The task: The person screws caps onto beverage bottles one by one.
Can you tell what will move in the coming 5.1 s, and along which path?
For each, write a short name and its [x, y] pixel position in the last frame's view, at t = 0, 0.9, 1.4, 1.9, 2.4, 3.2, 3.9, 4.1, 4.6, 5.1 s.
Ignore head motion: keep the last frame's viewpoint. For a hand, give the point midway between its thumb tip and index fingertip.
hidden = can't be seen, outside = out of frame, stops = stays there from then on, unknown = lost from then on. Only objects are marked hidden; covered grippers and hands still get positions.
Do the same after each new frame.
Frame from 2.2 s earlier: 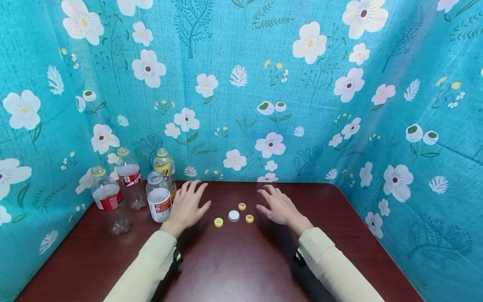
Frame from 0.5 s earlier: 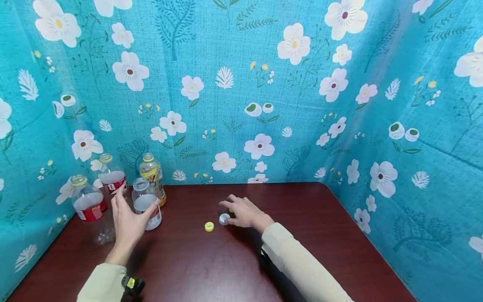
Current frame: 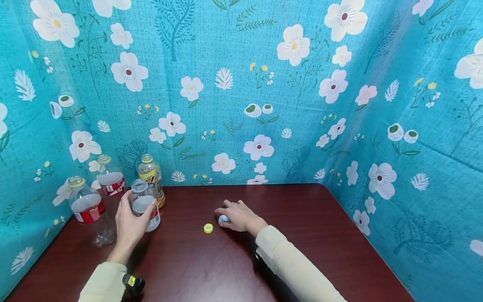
small clear bottle with white label: [145, 206] [146, 207] [156, 211] [170, 214] [175, 216] [184, 219] [197, 221] [200, 222] stops
white bottle cap: [223, 220] [222, 216] [226, 209] [232, 204] [235, 202] [231, 196] [221, 196] [221, 199] [220, 201] [219, 203]
left hand: [145, 195] [148, 195] [161, 197] [177, 201] [185, 204] [196, 209] [209, 214] [212, 215] [216, 216] [216, 216]
right hand: [221, 218] [221, 220] [226, 211] [232, 207] [236, 206] [232, 199] [223, 200] [222, 202] [221, 203] [220, 207]

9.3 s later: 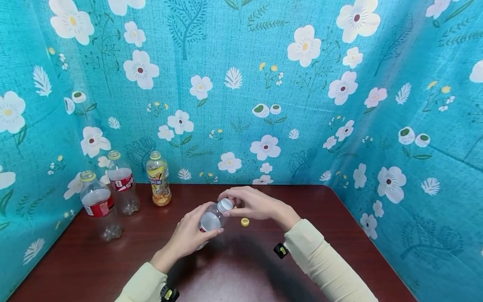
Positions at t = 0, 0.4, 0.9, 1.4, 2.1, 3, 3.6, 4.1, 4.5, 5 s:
small clear bottle with white label: [210, 222] [209, 222] [210, 222] [208, 223] [199, 218] [196, 199] [200, 190] [201, 184] stops
white bottle cap: [226, 204] [225, 205] [225, 204] [223, 203] [209, 197] [198, 178] [199, 170] [201, 163] stops
left hand: [223, 217] [224, 217] [225, 218] [222, 217] [210, 210] [202, 189] [203, 180] [204, 173] [203, 173] [197, 175]
right hand: [225, 210] [225, 211] [225, 210] [224, 208] [239, 209] [244, 220] stops

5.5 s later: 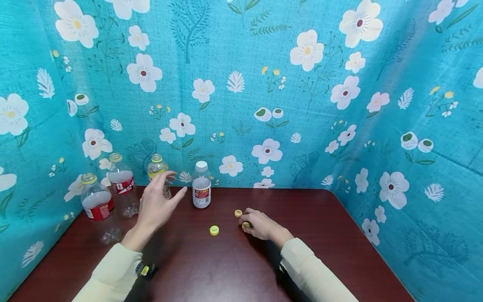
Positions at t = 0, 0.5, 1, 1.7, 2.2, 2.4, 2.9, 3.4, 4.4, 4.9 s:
clear cola bottle with red label: [100, 209] [100, 209] [100, 209] [100, 209] [99, 208] [99, 208] [109, 205] [137, 208] [169, 211] [178, 213]
yellow bottle cap: [246, 225] [246, 225] [247, 225] [247, 224] [245, 222] [244, 220] [246, 216] [242, 213] [233, 206] [232, 202]
left hand: [184, 181] [151, 184] [107, 187] [96, 190] [100, 192] [99, 193] [111, 190] [144, 192] [179, 198] [191, 200]
right hand: [245, 228] [246, 228] [247, 229] [249, 227] [247, 224] [246, 222] [248, 218] [247, 216] [236, 209] [234, 206]

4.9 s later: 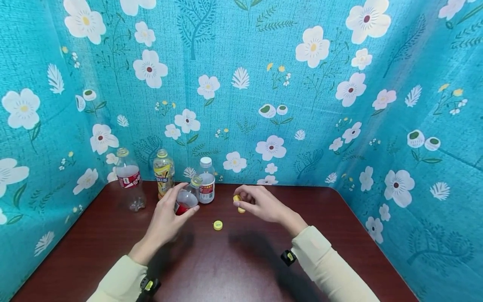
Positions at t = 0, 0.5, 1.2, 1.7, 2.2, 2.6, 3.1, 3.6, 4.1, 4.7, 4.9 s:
clear cola bottle with red label: [183, 208] [193, 209] [204, 212] [205, 213] stops
yellow bottle cap: [236, 198] [229, 186] [225, 184] [225, 187] [225, 188] [225, 186] stops
left hand: [196, 196] [207, 197] [218, 203] stops
right hand: [238, 202] [231, 190] [227, 186] [228, 189] [230, 187] [226, 188] [229, 188] [224, 186] [233, 185] [221, 186] [223, 189]

